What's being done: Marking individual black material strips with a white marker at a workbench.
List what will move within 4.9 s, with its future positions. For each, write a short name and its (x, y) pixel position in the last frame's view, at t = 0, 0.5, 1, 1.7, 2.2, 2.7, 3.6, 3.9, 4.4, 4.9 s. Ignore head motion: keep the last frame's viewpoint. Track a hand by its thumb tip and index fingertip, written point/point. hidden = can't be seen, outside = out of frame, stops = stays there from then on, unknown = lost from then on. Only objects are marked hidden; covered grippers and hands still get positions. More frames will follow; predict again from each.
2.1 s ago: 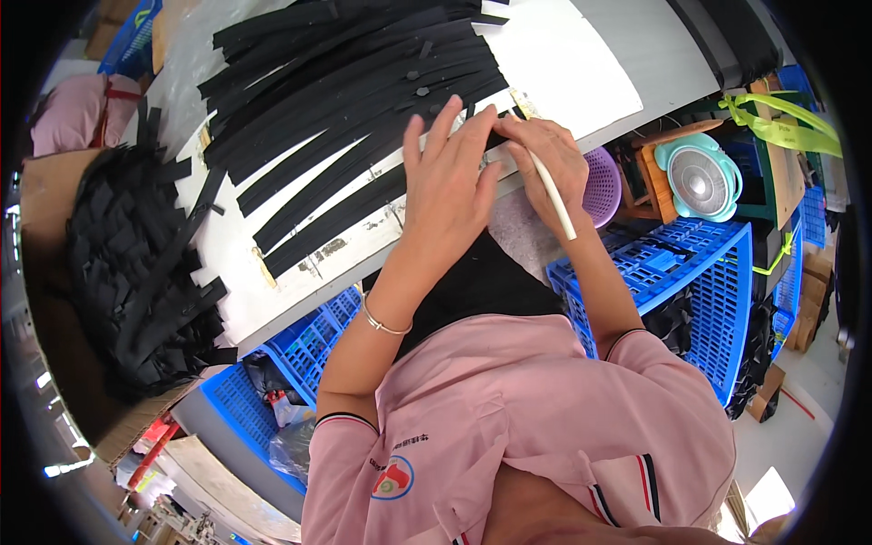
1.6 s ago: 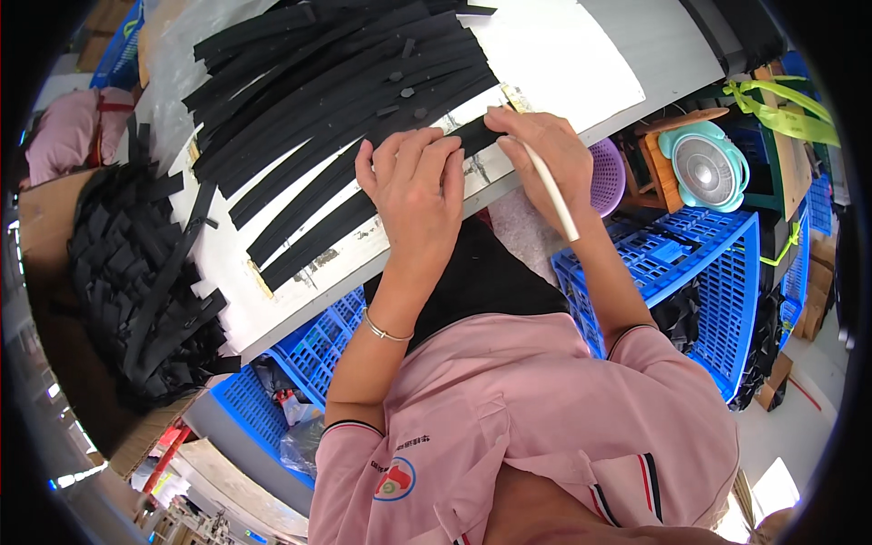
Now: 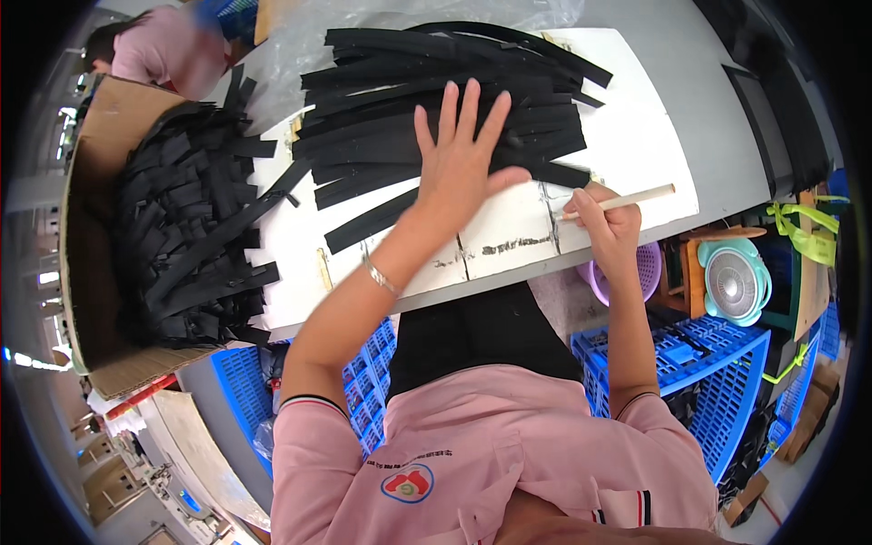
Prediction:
white marking pencil: (620, 202) (622, 203) (620, 195) (514, 263) (603, 245) (610, 251) (428, 231) (424, 233) (517, 210) (521, 204)
bunch of black zipper strips: (443, 109) (408, 58) (405, 85) stops
black zipper strip: (218, 234) (218, 234) (227, 239) (379, 260) (449, 237) (448, 240) (460, 232) stops
left hand: (525, 180)/(504, 98) (490, 55)/(450, 6) (294, 193)/(272, 168) (488, 253)/(470, 210) (431, 274)/(392, 237) (421, 290)/(371, 253) (427, 294)/(376, 258) (425, 293)/(375, 257) (422, 294)/(371, 257) (485, 303)/(442, 248)
right hand: (574, 194)/(568, 210) (580, 190)/(572, 204) (585, 181)/(572, 194) (498, 241)/(501, 213) (588, 218)/(591, 189) (589, 216)/(594, 182) (383, 238)/(384, 237) (380, 250)/(387, 251) (458, 210)/(457, 218) (469, 203)/(469, 211)

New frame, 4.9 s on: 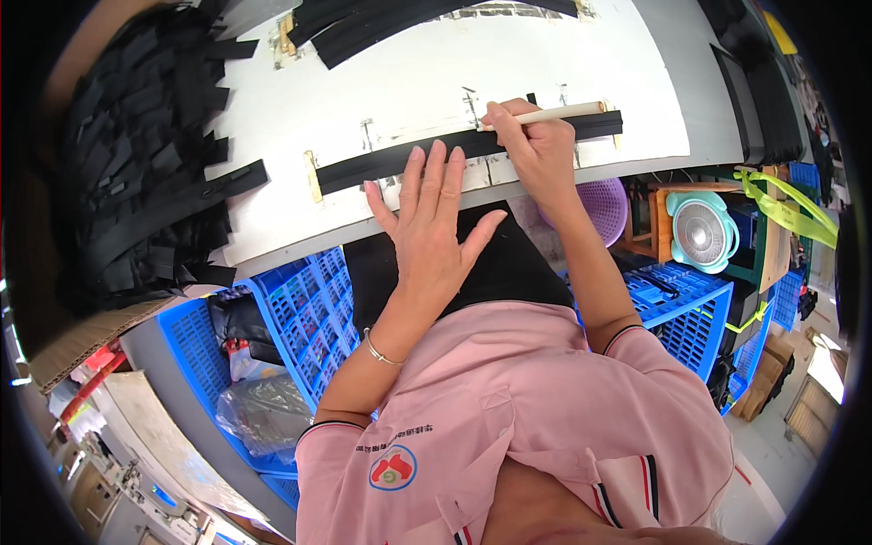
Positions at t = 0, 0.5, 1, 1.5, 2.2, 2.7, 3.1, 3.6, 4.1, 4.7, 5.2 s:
white marking pencil: (545, 116) (534, 117) (629, 105) (621, 112) (614, 115) (640, 130) (647, 125) (640, 121) (636, 167) (610, 179) (617, 176)
black zipper strip: (470, 144) (470, 144) (470, 144) (470, 144) (470, 144) (465, 143) (454, 84) stops
black zipper strip: (170, 211) (170, 211) (170, 211) (170, 211) (170, 211) (170, 211) (170, 211) (177, 205) (434, 155) (494, 133) (463, 141)
right hand: (492, 109)/(485, 120) (484, 120)/(488, 139) (587, 93)/(570, 108) (583, 100)/(567, 113) (576, 113)/(568, 127) (610, 116)/(594, 127) (618, 105)/(602, 113) (603, 102)/(585, 109) (600, 128)/(597, 105) (593, 149)/(601, 121) (609, 147)/(608, 123)

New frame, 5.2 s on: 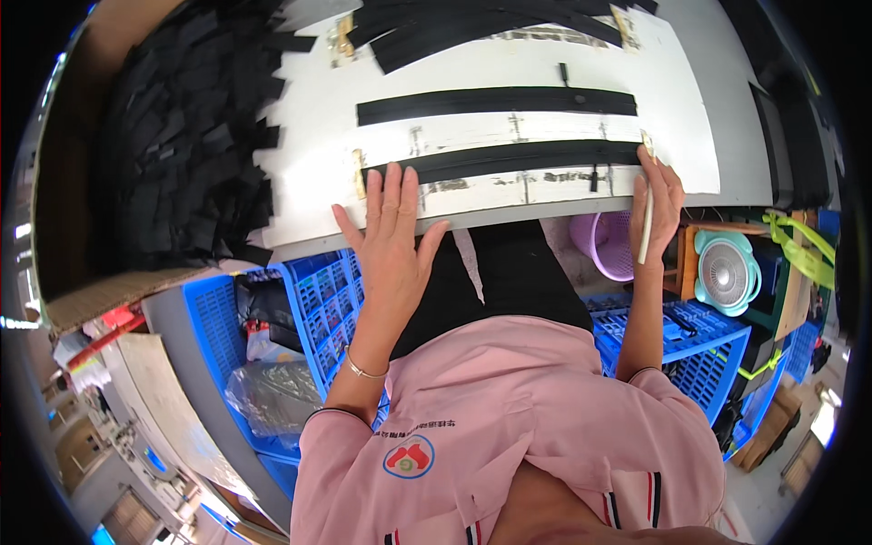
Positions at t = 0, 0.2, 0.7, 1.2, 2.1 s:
white marking pencil: (647, 207) (658, 207) (555, 160) (507, 139) (479, 142)
right hand: (642, 177)/(643, 154) (647, 171)/(645, 149) (494, 140)/(475, 128) (442, 136)/(433, 140) (424, 149)/(432, 155)

